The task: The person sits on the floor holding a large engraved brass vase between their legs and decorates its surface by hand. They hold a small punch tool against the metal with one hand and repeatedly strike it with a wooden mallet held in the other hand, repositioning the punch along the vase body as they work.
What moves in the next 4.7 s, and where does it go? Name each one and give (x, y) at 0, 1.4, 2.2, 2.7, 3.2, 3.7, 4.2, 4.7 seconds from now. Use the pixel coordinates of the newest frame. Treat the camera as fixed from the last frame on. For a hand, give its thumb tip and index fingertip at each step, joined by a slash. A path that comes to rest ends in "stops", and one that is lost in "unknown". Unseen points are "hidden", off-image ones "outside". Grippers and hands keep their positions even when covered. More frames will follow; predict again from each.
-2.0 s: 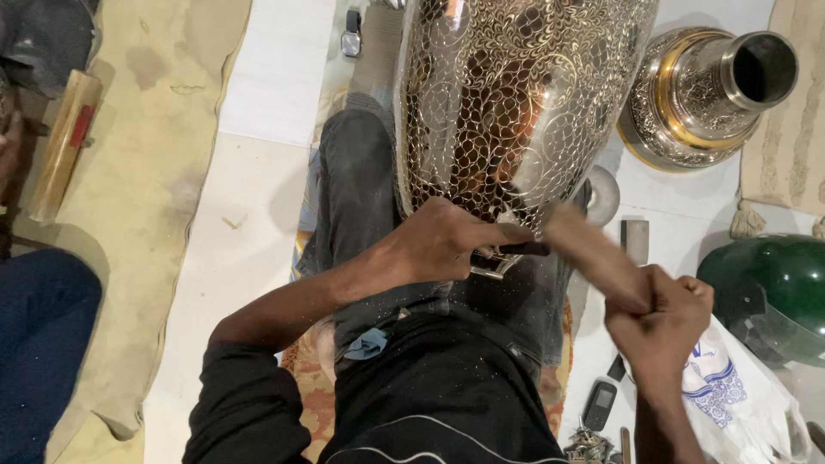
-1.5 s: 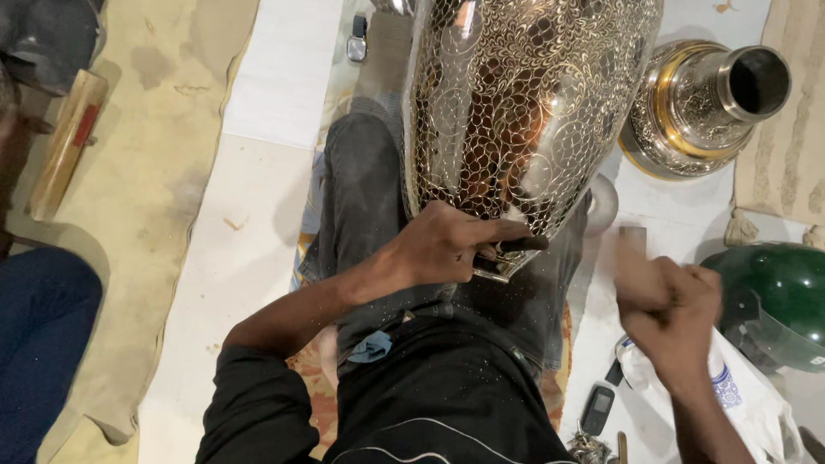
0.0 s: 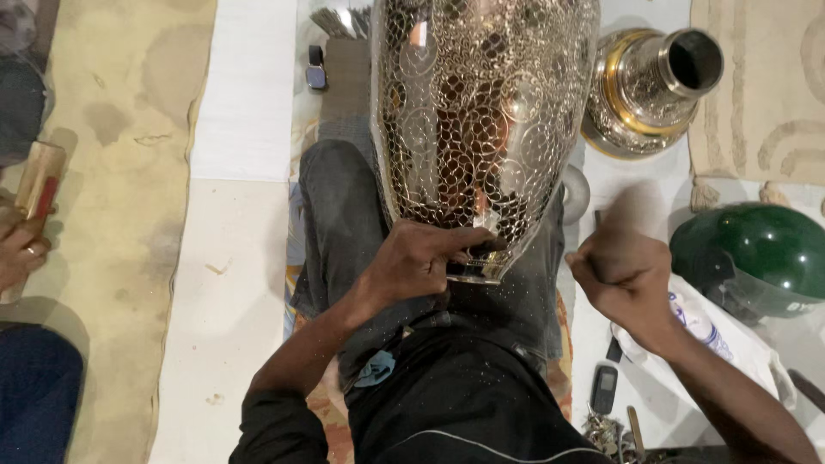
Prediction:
wooden mallet stick: (625, 235) (516, 247) (505, 243) (712, 200) (506, 238) (479, 222) (463, 212) (458, 213)
small metal punch tool: (482, 246) hidden hidden (420, 235) (448, 240) hidden hidden hidden
left hand: (441, 254)/(490, 241) (429, 260)/(455, 244) (425, 255)/(449, 243) (430, 243)/(429, 218) (434, 236)/(454, 227) (441, 239)/(460, 221) (444, 242)/(461, 234) (445, 237)/(459, 235)
right hand: (575, 259)/(609, 272) (566, 277)/(575, 240) (573, 266)/(576, 233) (571, 283)/(586, 235) (555, 322)/(550, 270) (583, 281)/(577, 234) (569, 276)/(563, 235) (569, 267)/(551, 214)

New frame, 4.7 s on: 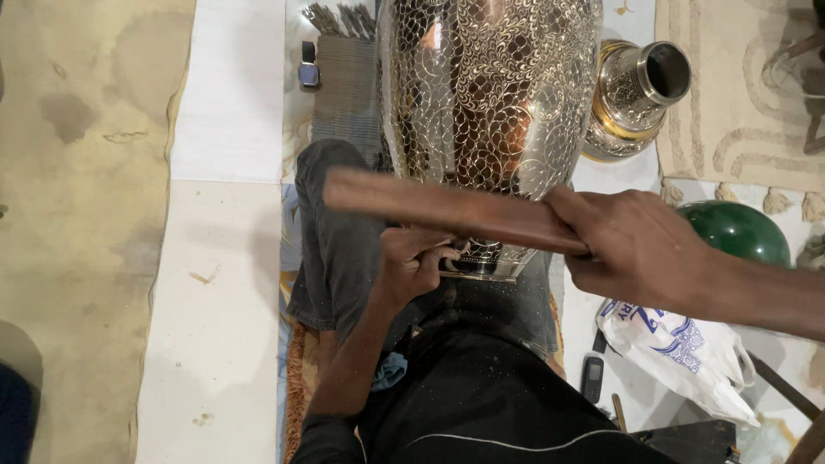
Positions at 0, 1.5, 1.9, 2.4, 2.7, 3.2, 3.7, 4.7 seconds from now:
wooden mallet stick: (464, 213) (440, 211) (430, 207) (436, 213) (431, 219) (426, 220) (435, 229) (429, 230)
left hand: (443, 238)/(458, 235) (433, 237)/(449, 231) (430, 241)/(442, 233) (424, 239)/(440, 237) (425, 241)/(434, 239) (429, 259)/(437, 234) (427, 256)/(430, 238) (429, 244)/(432, 241)
right hand: (573, 262)/(557, 212) (569, 246)/(539, 215) (549, 247)/(526, 215) (567, 229)/(543, 214) (551, 244)/(530, 228) (559, 231)/(525, 207) (566, 234)/(542, 226) (572, 224)/(546, 216)

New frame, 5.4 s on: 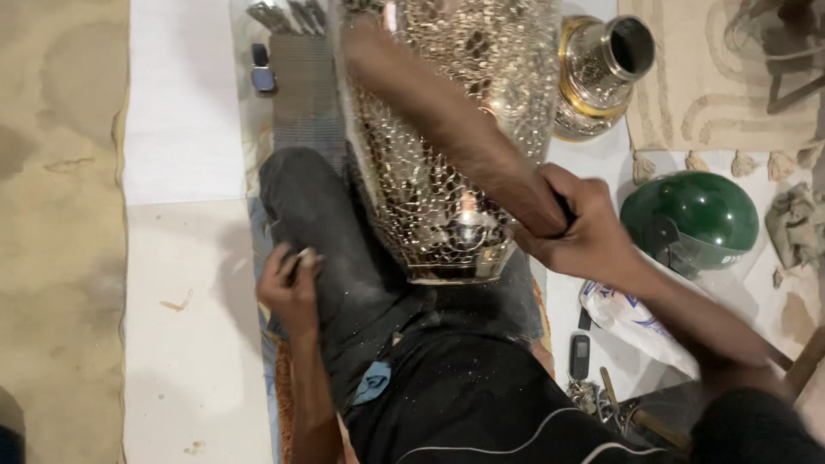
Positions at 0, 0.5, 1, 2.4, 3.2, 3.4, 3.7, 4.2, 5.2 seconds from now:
wooden mallet stick: (462, 131) (512, 242) (462, 223) (411, 249) (408, 252) (432, 242) (428, 246) (411, 246) (386, 246)
small metal punch tool: (297, 259) (279, 237) (412, 235) hidden hidden hidden hidden hidden hidden
left hand: (306, 252)/(291, 241) (305, 254)/(292, 233) (422, 240)/(430, 226) (412, 259)/(409, 250) (416, 262)/(416, 240) (404, 263)/(410, 241) (406, 265)/(410, 242) (408, 263)/(407, 247) (415, 258)/(415, 248)
right hand: (517, 232)/(531, 204) (475, 297)/(490, 284) (469, 279)/(482, 268) (530, 252)/(527, 221) (519, 248)/(519, 218) (509, 242)/(512, 213) (509, 245)/(513, 218) (509, 248)/(512, 219) (516, 246)/(518, 217)

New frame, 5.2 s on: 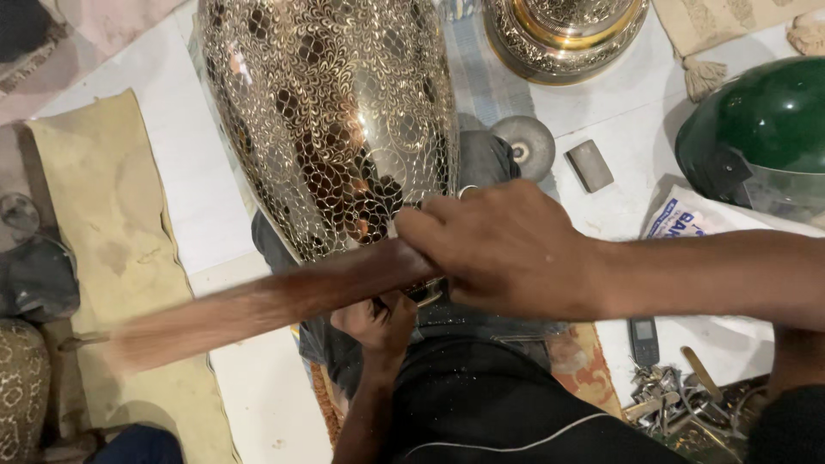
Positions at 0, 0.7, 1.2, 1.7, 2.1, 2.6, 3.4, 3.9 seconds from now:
wooden mallet stick: (290, 302) (347, 266) (354, 266) (351, 268) (277, 241) (313, 249) (343, 274) (331, 272)
right hand: (454, 260)/(439, 233) (467, 257)/(453, 219) (478, 257)/(457, 220) (478, 263)/(461, 221) (478, 250)/(464, 216) (480, 254)/(458, 211) (489, 258)/(468, 225) (481, 262)/(463, 226)

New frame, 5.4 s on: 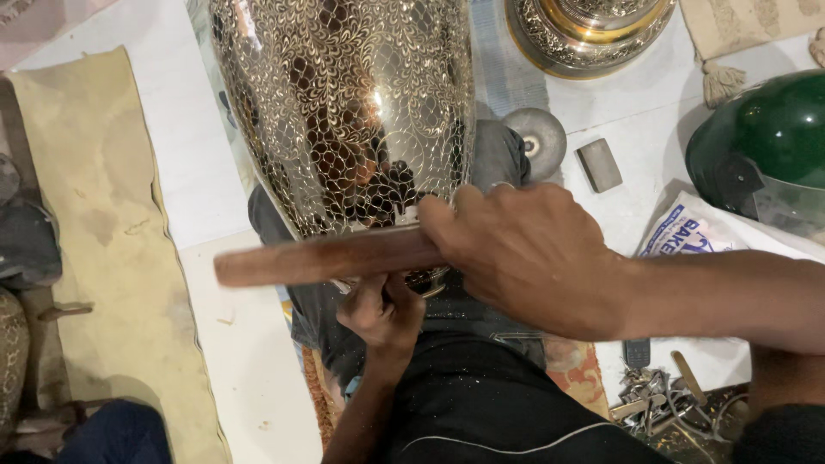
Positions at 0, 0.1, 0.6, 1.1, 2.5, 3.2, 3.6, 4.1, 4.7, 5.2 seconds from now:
wooden mallet stick: (342, 256) (308, 270) (342, 268) (350, 262) (408, 197) (352, 225) (381, 241) (382, 237) (382, 230) (404, 218)
left hand: (388, 274)/(392, 269) (387, 274)/(393, 275) (393, 279)/(397, 267) (388, 270)/(394, 279) (397, 264)/(401, 226) (398, 278)/(402, 248) (396, 277)/(401, 239) (394, 278)/(403, 247) (401, 279)/(409, 244) (398, 275)/(410, 243)
right hand: (461, 243)/(450, 216) (463, 255)/(448, 221) (474, 262)/(448, 218) (480, 274)/(466, 230) (505, 239)/(498, 194) (501, 231)/(498, 196) (505, 239)/(499, 204) (506, 242)/(504, 202) (512, 244)/(504, 203) (531, 249)/(521, 208)

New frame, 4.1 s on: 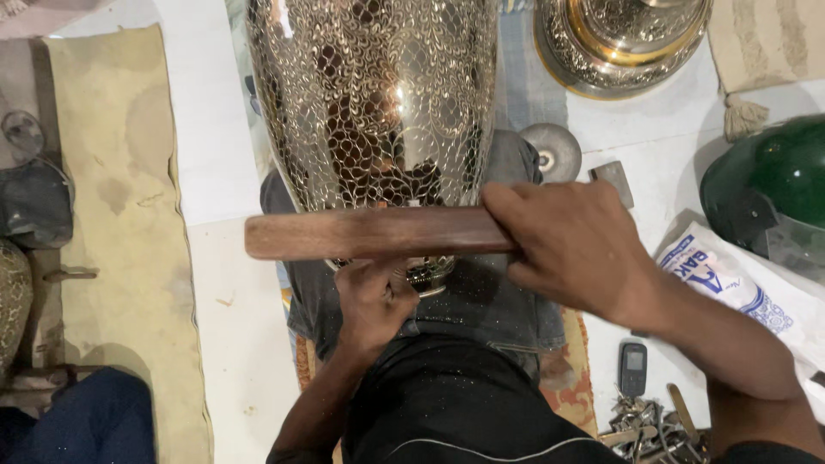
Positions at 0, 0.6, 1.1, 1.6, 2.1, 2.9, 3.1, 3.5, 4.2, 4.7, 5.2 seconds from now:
wooden mallet stick: (387, 233) (387, 226) (411, 217) (506, 239) (529, 238) (596, 258) (592, 256) (535, 253) (538, 259) (540, 256) (583, 257)
small metal punch tool: hidden hidden hidden (438, 237) (459, 254) (461, 252) (455, 253) (454, 250) stops
left hand: (394, 276)/(407, 246) (401, 279)/(413, 244) (399, 274)/(414, 243) (413, 255)/(443, 215) (437, 279)/(466, 237) (439, 279)/(466, 236) (427, 273)/(463, 231) (422, 268)/(463, 234) (404, 269)/(460, 230) stops
right hand: (510, 252)/(511, 211) (516, 254)/(512, 212) (534, 262)/(529, 220) (479, 299)/(491, 292) (521, 299)/(536, 291) (541, 291)/(555, 296) (555, 287)/(583, 304) (568, 302)/(569, 300) (560, 297)/(564, 298) (560, 298)/(562, 293) (548, 286)/(566, 303)

